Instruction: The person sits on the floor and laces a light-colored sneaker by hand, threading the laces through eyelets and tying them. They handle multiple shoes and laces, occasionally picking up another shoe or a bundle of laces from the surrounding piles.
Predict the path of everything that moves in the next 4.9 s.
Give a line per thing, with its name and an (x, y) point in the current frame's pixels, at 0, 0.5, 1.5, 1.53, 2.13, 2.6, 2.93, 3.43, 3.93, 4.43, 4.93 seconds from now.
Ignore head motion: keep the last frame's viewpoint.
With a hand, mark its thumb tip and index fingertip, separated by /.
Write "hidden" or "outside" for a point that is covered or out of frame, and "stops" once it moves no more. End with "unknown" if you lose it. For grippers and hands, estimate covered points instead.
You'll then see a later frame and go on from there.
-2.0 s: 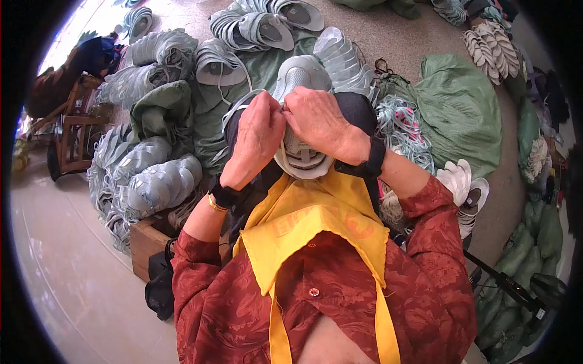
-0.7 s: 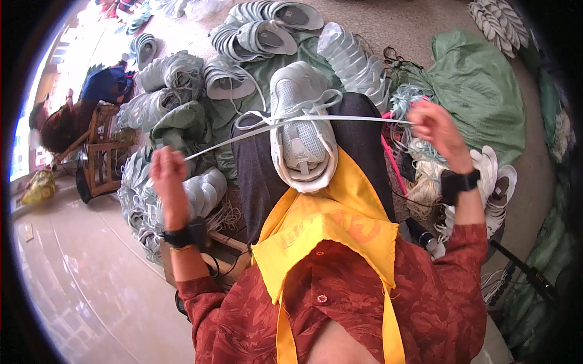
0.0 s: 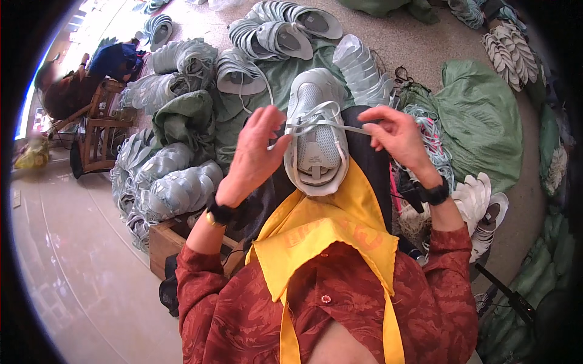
pale mint flat shoelace: (316, 122) (316, 127) (318, 130) (318, 130) (318, 128) (313, 127) (313, 125) (308, 128) (309, 129) (305, 131) (304, 132)
left hand: (283, 133)/(279, 122) (294, 125)/(289, 129) (305, 123)/(294, 128) (305, 123)/(294, 128) (306, 132)/(297, 124) (306, 131)/(295, 124) (303, 136)/(293, 134) (255, 151)/(244, 151) (263, 153)/(254, 154) (268, 153)/(259, 155) (269, 151)/(261, 153)
right hand: (367, 127)/(364, 121) (353, 135)/(356, 137) (354, 144)/(357, 148) (355, 145)/(358, 148) (342, 107)/(343, 102) (312, 114)/(316, 117) (332, 123)/(337, 115) (342, 133)/(342, 120) (348, 129)/(350, 123) (320, 125)/(328, 122) (315, 127)/(320, 128)

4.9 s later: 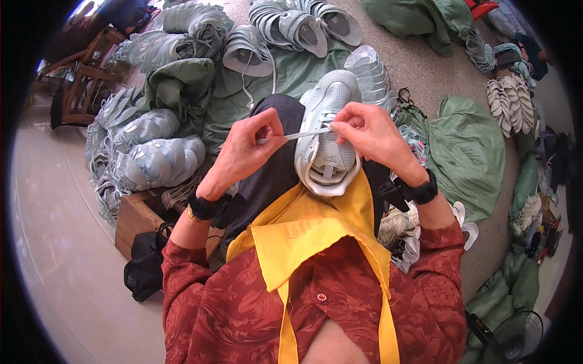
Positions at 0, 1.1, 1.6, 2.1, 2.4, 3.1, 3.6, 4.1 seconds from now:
left hand: (282, 139)/(273, 139) (279, 133)/(270, 128) (256, 141)/(248, 138) (168, 135)/(164, 134) (128, 137)/(124, 140) (132, 117)/(131, 117) (244, 159)/(239, 163) (293, 131)/(286, 136)
right hand: (337, 127)/(339, 129) (363, 135)/(365, 133) (387, 146)/(391, 146) (450, 171)/(448, 169) (461, 183)/(459, 181) (425, 163)/(424, 164) (393, 160)/(388, 156) (365, 127)/(369, 126)

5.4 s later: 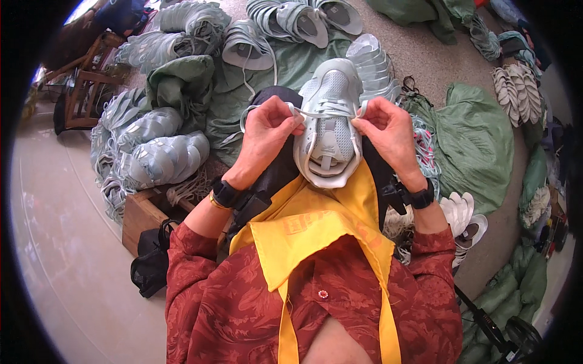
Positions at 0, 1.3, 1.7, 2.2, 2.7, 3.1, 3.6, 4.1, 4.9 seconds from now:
pale mint sneaker upper: (329, 123) (330, 123) (330, 122) (332, 123) (329, 118) (336, 126) (342, 125) (331, 124) (333, 122)
pale mint flat shoelace: (326, 114) (329, 114) (330, 113) (331, 111) (307, 106) (340, 115) (350, 116) (331, 123) (336, 122)
left hand: (300, 117)/(293, 119) (305, 115)/(294, 115) (309, 117)/(303, 117) (312, 126)/(307, 118) (310, 123)/(305, 117) (317, 128)/(314, 119) (333, 125)/(330, 128) (173, 124)/(172, 130) (315, 121)/(307, 125)
right hand: (355, 120)/(362, 117) (354, 131)/(368, 120) (362, 130)/(360, 118) (361, 124)/(359, 119) (321, 123)/(321, 118) (392, 123)/(387, 126) (395, 93)/(388, 107) (479, 166)/(477, 168) (365, 141)/(366, 144)

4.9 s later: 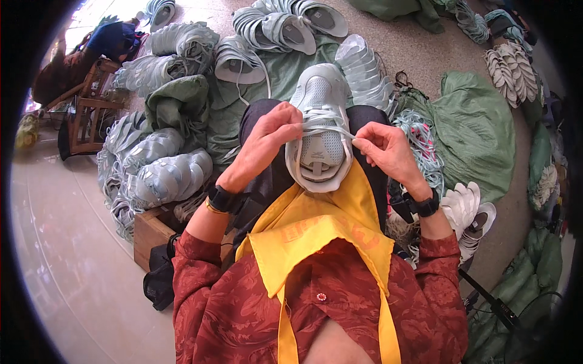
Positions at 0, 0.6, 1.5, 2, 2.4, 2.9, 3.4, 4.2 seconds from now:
left hand: (302, 129)/(295, 133) (305, 134)/(297, 127) (307, 140)/(297, 139) (295, 137)/(283, 134) (292, 144)/(282, 141) (290, 145)/(282, 142) (288, 145)/(283, 147) (278, 142)/(276, 143)
right hand: (356, 142)/(357, 145) (377, 143)/(376, 143) (336, 121)/(341, 115) (339, 127)/(339, 115) (350, 151)/(354, 142) (336, 132)/(343, 130) (354, 126)/(356, 122) (341, 70)/(341, 66)

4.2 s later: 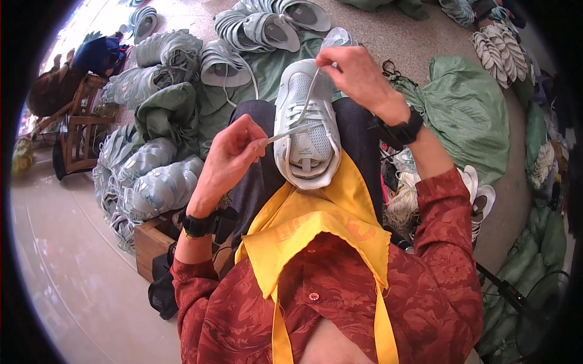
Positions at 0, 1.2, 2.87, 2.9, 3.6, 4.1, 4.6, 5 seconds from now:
pale mint flat shoelace: (302, 124) (316, 126) (305, 116) (304, 116) (303, 115) (302, 118) (304, 120) (293, 125)
left hand: (264, 142)/(262, 143) (292, 134)/(285, 131) (294, 123)/(290, 121) (293, 123)/(290, 121) (292, 121)/(286, 119) (294, 129)/(291, 125) (293, 128)/(290, 125) (202, 131)/(203, 134)
right hand: (322, 63)/(322, 60) (365, 108)/(369, 109) (319, 125)/(322, 124) (319, 124)/(323, 123) (309, 125)/(313, 124) (311, 124)/(313, 126) (315, 123)/(316, 124) (325, 112)/(323, 112)

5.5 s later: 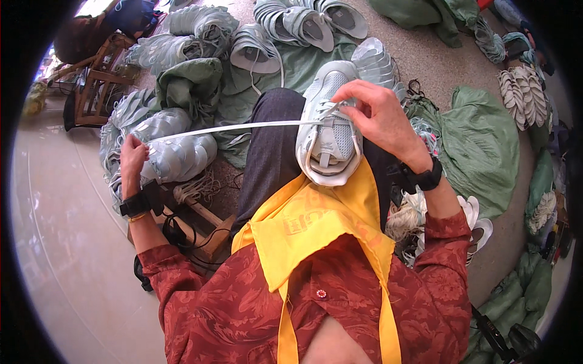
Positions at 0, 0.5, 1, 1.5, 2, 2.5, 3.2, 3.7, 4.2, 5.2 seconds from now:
pale mint flat shoelace: (314, 122) (327, 122) (339, 120) (330, 120) (303, 125) (324, 124) (326, 119) (328, 115) (339, 115) (336, 117)
left hand: (143, 144)/(140, 145) (267, 116)/(266, 111) (325, 111)/(322, 105) (260, 81)/(252, 85) (246, 97)/(235, 94) (312, 133)/(313, 128) (313, 124)/(309, 126) (319, 123)/(312, 123) (323, 123)/(321, 119) (329, 125)/(326, 121)
right hand: (346, 109)/(339, 100) (349, 122)/(352, 119) (381, 137)/(381, 140) (400, 154)/(396, 153) (338, 143)/(336, 138) (338, 148)/(343, 131) (337, 155)/(334, 143) (342, 161)/(338, 154) (341, 159)/(339, 154) (349, 128)/(352, 125)

